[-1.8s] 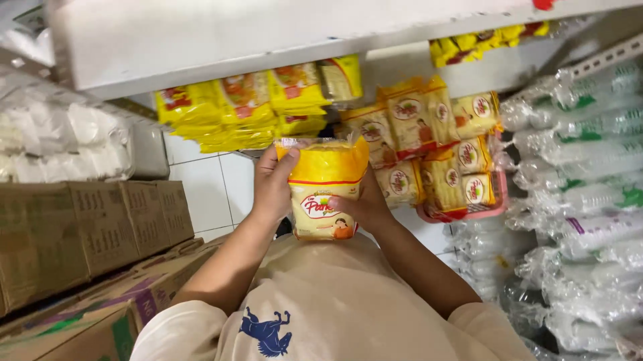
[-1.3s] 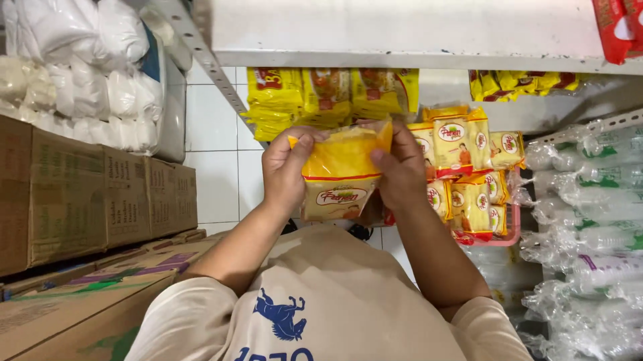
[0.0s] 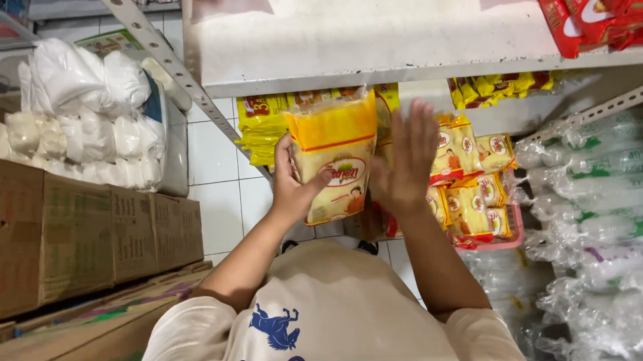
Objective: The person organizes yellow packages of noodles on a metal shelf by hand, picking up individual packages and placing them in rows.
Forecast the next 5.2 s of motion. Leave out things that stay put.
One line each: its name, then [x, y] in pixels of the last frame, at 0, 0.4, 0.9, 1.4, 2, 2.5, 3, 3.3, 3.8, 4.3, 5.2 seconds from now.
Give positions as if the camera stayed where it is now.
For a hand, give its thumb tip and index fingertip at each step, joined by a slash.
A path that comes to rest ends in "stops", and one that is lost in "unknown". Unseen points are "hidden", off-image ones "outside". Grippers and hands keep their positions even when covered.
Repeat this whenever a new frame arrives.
yellow Panen noodle package: [335, 160] [368, 160] [412, 163] [413, 205] [414, 198] [397, 143] outside outside outside stops
yellow Panen noodle package: [404, 157] [404, 157] [404, 157] [404, 157] [404, 157] [404, 157] [404, 157] [404, 157] [404, 157] [404, 157] [402, 170]
left hand: [330, 174]/[301, 135] [361, 167]/[333, 139] [423, 189]/[374, 152] [385, 215]/[402, 171] [411, 208]/[402, 162] [388, 179]/[354, 135] [228, 103]/[230, 79] [233, 88]/[240, 64] [248, 80]/[253, 53] [343, 139]/[361, 126] [402, 172]/[392, 167]
right hand: [359, 162]/[379, 121] [404, 181]/[418, 132] [430, 208]/[450, 156] [457, 197]/[447, 135] [463, 210]/[446, 152] [408, 157]/[389, 108] outside outside outside [501, 108]/[509, 88] [407, 185]/[415, 164]

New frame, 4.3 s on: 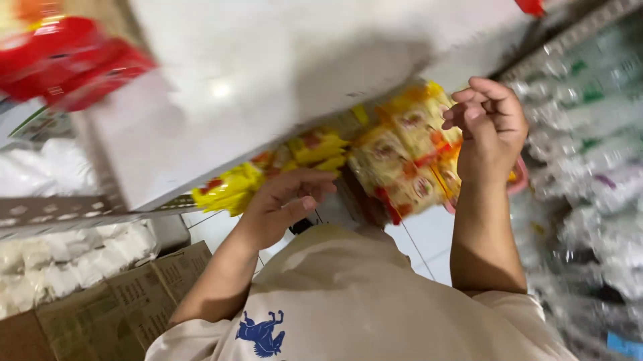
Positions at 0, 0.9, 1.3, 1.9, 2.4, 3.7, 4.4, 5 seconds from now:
yellow Panen noodle package: [382, 156] [380, 160] [387, 178] [407, 199] [411, 206] [372, 205] [467, 203] [423, 201]
left hand: [313, 202]/[328, 179] [385, 158]/[373, 154] [386, 177]/[379, 169] [376, 181]/[370, 166] [372, 201]/[377, 194] [378, 226]/[340, 202] [477, 274]/[445, 215] [419, 229]/[378, 182]
right hand: [468, 111]/[471, 86] [393, 172]/[395, 147] [413, 182]/[410, 157] [425, 214]/[413, 169] [438, 177]/[417, 165] [399, 194]/[401, 149] [476, 229]/[414, 161] [446, 210]/[413, 147]

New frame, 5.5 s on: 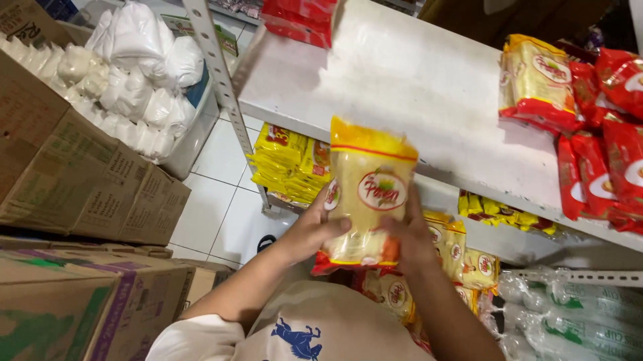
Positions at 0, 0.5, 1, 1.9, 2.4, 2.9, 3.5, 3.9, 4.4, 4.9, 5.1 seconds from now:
yellow Panen noodle package: [368, 199] outside outside outside hidden hidden hidden hidden hidden hidden hidden
yellow Panen noodle package: [435, 239] [435, 239] [435, 239] [435, 239] [435, 239] [419, 241] [431, 245] [418, 271] [391, 290] [328, 328] [308, 348]
left hand: [345, 222]/[346, 177] [286, 126]/[297, 99] [303, 122]/[317, 110] [309, 149]/[326, 142] [365, 239]/[370, 247] [408, 256]/[405, 259] [431, 257]/[427, 255] [414, 291]/[403, 268] [382, 301]/[383, 268] [322, 337]/[319, 289] [289, 324]/[295, 301]
right hand: [382, 220]/[396, 175] outside outside [412, 5]/[398, 8] [465, 262]/[453, 251] [425, 262]/[436, 256] [439, 264]/[444, 252] [430, 276]/[425, 261] [409, 300]/[410, 270] [366, 297]/[362, 286] [351, 321]/[347, 312]

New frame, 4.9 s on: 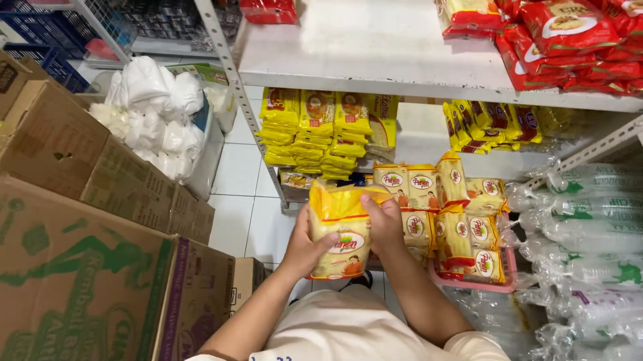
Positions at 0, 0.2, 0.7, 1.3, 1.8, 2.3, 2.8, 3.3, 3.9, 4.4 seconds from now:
yellow Panen noodle package: [342, 233] [326, 241] [310, 258] [297, 258] [301, 244] [281, 232] [301, 212] [338, 185] [347, 136] [346, 108]
left hand: [336, 232]/[325, 203] [304, 215]/[305, 203] [262, 235]/[281, 232] [237, 264]/[309, 223] [261, 247]/[300, 220] [243, 239]/[284, 211] [287, 211]/[282, 181] [314, 174]/[298, 134] [350, 160]/[328, 122] [332, 130]/[323, 100]
right hand: [363, 198]/[359, 192] [352, 207]/[348, 203] [350, 224]/[339, 222] [341, 189]/[328, 191] [275, 272]/[271, 230] [280, 275]/[282, 227] [305, 232]/[311, 189] [356, 191]/[340, 168] [369, 148]/[373, 122] [367, 127]/[370, 107]

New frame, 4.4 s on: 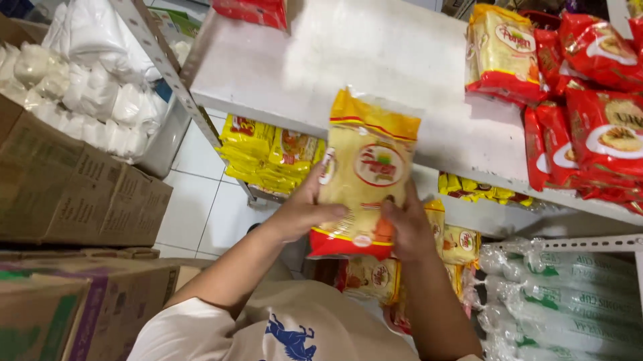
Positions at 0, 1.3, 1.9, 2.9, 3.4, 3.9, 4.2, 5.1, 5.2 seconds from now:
yellow Panen noodle package: [366, 175] [214, 39] [221, 39] [219, 39] [207, 34] [220, 49] [228, 55] [214, 66] [214, 66]
left hand: [343, 209]/[340, 155] [213, 108]/[215, 85] [221, 89]/[242, 74] [218, 98]/[241, 68] [236, 88]/[230, 32] [256, 97]/[257, 39] [256, 102]/[263, 51] [318, 167]/[331, 110] [353, 210]/[374, 174]
right hand: [383, 203]/[392, 168] [248, 64]/[269, 41] [267, 78]/[276, 58] [223, 138]/[245, 80] [266, 100]/[275, 47] [249, 7]/outside [256, 7]/outside [344, 121]/[351, 84] [374, 184]/[372, 156]

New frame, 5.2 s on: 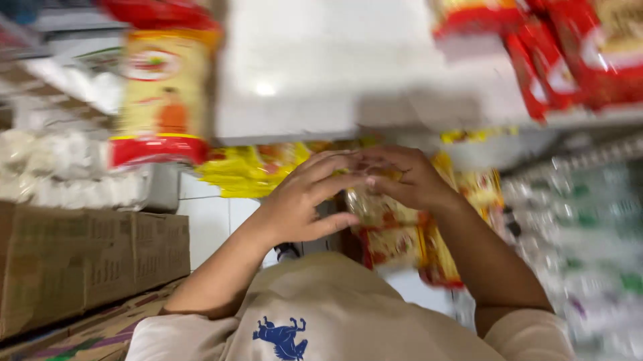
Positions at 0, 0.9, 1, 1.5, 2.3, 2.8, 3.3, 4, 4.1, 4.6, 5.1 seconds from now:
yellow Panen noodle package: [374, 208] [374, 208] [380, 198] [372, 193] [403, 231] [410, 227] [328, 247] [299, 244] [306, 221] [288, 206] [302, 213]
left hand: [356, 220]/[365, 176] [371, 206]/[358, 205] [370, 206]/[367, 211] [368, 200]/[355, 199] [391, 242]/[374, 214] [390, 220]/[376, 187] [299, 205]/[310, 204] [248, 209]/[306, 199] [258, 210]/[312, 201] [240, 242]/[257, 205] [259, 214]/[305, 203]
right hand: [370, 177]/[359, 148] [412, 238]/[410, 229] [397, 224]/[399, 208] [395, 198]/[389, 189] [410, 252]/[403, 219] [416, 234]/[422, 189] [358, 217]/[360, 196] [360, 187]/[349, 182] [359, 167]/[350, 159] [240, 278]/[241, 223] [276, 272]/[283, 218]

